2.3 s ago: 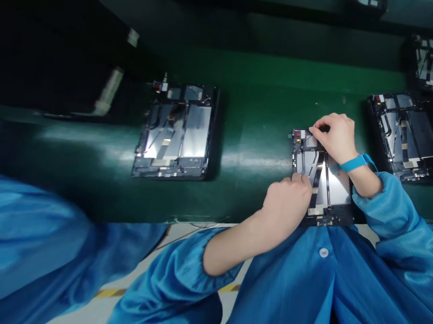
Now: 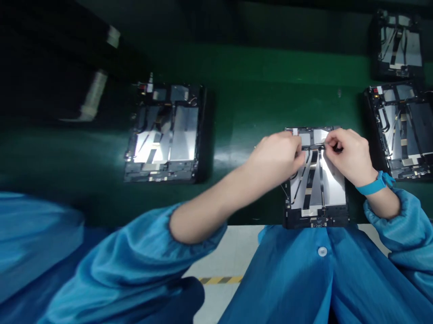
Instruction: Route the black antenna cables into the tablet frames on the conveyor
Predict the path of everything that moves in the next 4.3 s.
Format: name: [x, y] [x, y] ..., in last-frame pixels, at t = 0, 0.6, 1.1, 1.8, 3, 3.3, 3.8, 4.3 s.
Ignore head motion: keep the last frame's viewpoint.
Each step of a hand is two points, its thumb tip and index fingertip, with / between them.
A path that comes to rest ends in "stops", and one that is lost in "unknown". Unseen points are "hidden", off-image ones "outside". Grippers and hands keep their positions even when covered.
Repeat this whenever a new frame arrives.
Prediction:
thin black antenna cable: [315, 148] [328, 150] [334, 149] [334, 144] [322, 148] [315, 147] [315, 147] hidden
left hand: [299, 154]/[296, 156] [323, 152]/[324, 151] [328, 146]/[328, 151] [329, 142]/[329, 146] [290, 153]/[299, 145] [270, 191]/[279, 191] [291, 195]/[286, 164] [290, 182]/[284, 161]
right hand: [332, 146]/[326, 146] [341, 149]/[345, 148] [343, 148]/[348, 149] [336, 145]/[340, 139] [343, 144]/[348, 136] [287, 195]/[283, 195] [291, 178]/[287, 186] [291, 164]/[285, 173]

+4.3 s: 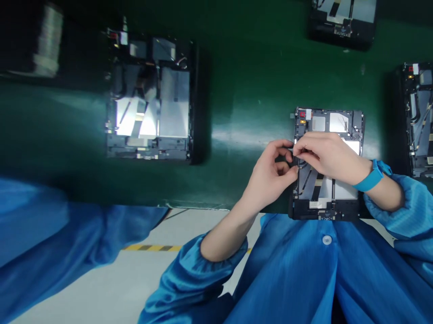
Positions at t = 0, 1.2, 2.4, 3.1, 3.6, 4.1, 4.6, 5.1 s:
open black tablet frame: [327, 164] [327, 164] [327, 165] [297, 158] [239, 133] [129, 85] stops
open black tablet frame: [344, 14] [344, 14] [344, 14] [344, 14] [344, 14] [329, 86] [319, 133] [324, 169]
thin black antenna cable: hidden hidden [331, 135] [301, 121] hidden hidden hidden hidden
left hand: [299, 171]/[292, 148] [297, 142]/[289, 123] [298, 159]/[293, 130] [273, 154]/[256, 112] unknown
right hand: [302, 151]/[293, 161] [309, 132]/[299, 129] [354, 162]/[356, 146] [330, 167]/[334, 146] [294, 168]/[282, 158] [286, 169]/[275, 161] [353, 112]/[356, 99] [317, 105]/[323, 111]

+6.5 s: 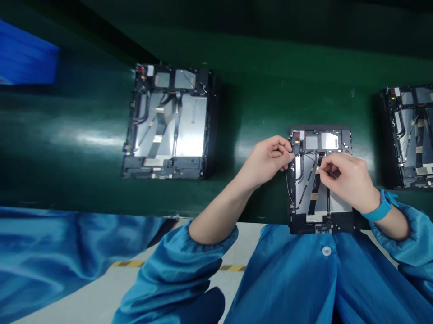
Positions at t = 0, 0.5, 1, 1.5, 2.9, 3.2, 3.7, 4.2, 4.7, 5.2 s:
thin black antenna cable: [309, 159] [317, 159] [322, 150] [332, 154] [343, 147] [344, 147] [324, 150] [324, 150] [324, 150] hidden
left hand: [295, 158]/[289, 152] [293, 148]/[292, 156] [302, 155]/[302, 158] [320, 165]/[321, 165] [337, 144]/[338, 150] [338, 143]/[338, 148] [277, 178]/[283, 182] [293, 195]/[286, 162] [296, 198]/[289, 170] [296, 183]/[287, 170]
right hand: [328, 169]/[322, 174] [334, 167]/[329, 169] [342, 150]/[337, 150] [351, 156]/[352, 156] [346, 150]/[352, 145] [346, 151]/[352, 144] [302, 181]/[298, 172] [304, 183]/[302, 192] [298, 171]/[295, 181] [298, 168]/[295, 177]

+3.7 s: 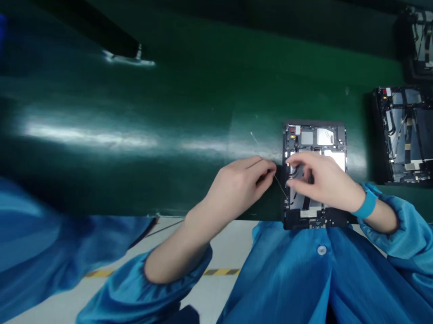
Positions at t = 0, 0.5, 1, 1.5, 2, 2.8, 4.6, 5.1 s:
open black tablet frame: [420, 43] [420, 43] [420, 43] [420, 43] [420, 43] [420, 43] [353, 33] [356, 29]
left hand: [270, 174]/[276, 178] [286, 192]/[280, 159] [289, 195]/[282, 167] [289, 180]/[280, 167] [288, 177]/[281, 167] [285, 160]/[273, 150] [331, 56]/[323, 57] [332, 28]/[328, 39]
right hand: [295, 177]/[291, 168] [298, 179]/[296, 188] [292, 168]/[288, 178] [291, 164]/[288, 174] [293, 154]/[289, 160] [296, 145]/[290, 143] [373, 191]/[392, 185] [336, 173]/[327, 165]

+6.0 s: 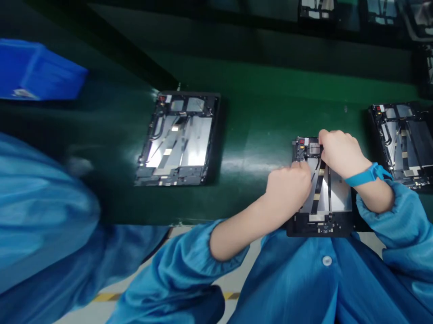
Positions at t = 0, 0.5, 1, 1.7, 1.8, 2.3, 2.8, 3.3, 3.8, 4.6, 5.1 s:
thin black antenna cable: [318, 162] [316, 167] [309, 158] [307, 160] [307, 161] [310, 164] [313, 164] [324, 158] [336, 161] [342, 159] [341, 154]
left hand: [301, 177]/[300, 177] [280, 179]/[279, 180] [297, 162]/[295, 157] [298, 168]/[292, 157] [298, 168]/[291, 157] [298, 162]/[293, 159] [296, 152]/[294, 161] [313, 174]/[312, 169] [323, 166]/[328, 165] [336, 157]/[334, 161] [338, 154]/[339, 157]
right hand: [330, 146]/[321, 145] [325, 146]/[318, 151] [323, 155]/[316, 160] [321, 162]/[313, 169] [322, 163]/[314, 170] [324, 167]/[317, 172] [328, 165]/[323, 170] [337, 160]/[330, 164] [349, 161]/[351, 161] [351, 160]/[355, 161] [344, 153]/[349, 147]

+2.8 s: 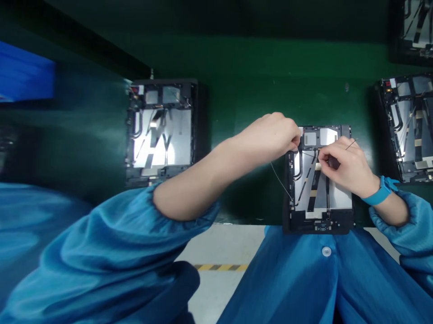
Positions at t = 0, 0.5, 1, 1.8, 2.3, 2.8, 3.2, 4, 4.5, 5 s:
thin black antenna cable: [311, 155] [323, 148] [337, 151] [344, 149] [342, 144] [343, 144] [343, 144] [335, 147] [321, 147] [321, 147]
left hand: [290, 143]/[288, 153] [310, 167]/[310, 161] [321, 158]/[327, 156] [336, 147]/[335, 151] [339, 144]/[340, 147] [337, 143]/[337, 147] [336, 143]/[336, 148] [319, 138]/[324, 131] [279, 195]/[289, 192] [295, 196]/[286, 169]
right hand: [327, 157]/[321, 162] [337, 151]/[329, 156] [350, 152]/[354, 152] [353, 151]/[358, 152] [345, 143]/[352, 135] [343, 147]/[346, 140] [343, 147]/[345, 141] [347, 145]/[350, 139] [287, 193]/[284, 196] [296, 174]/[290, 183]

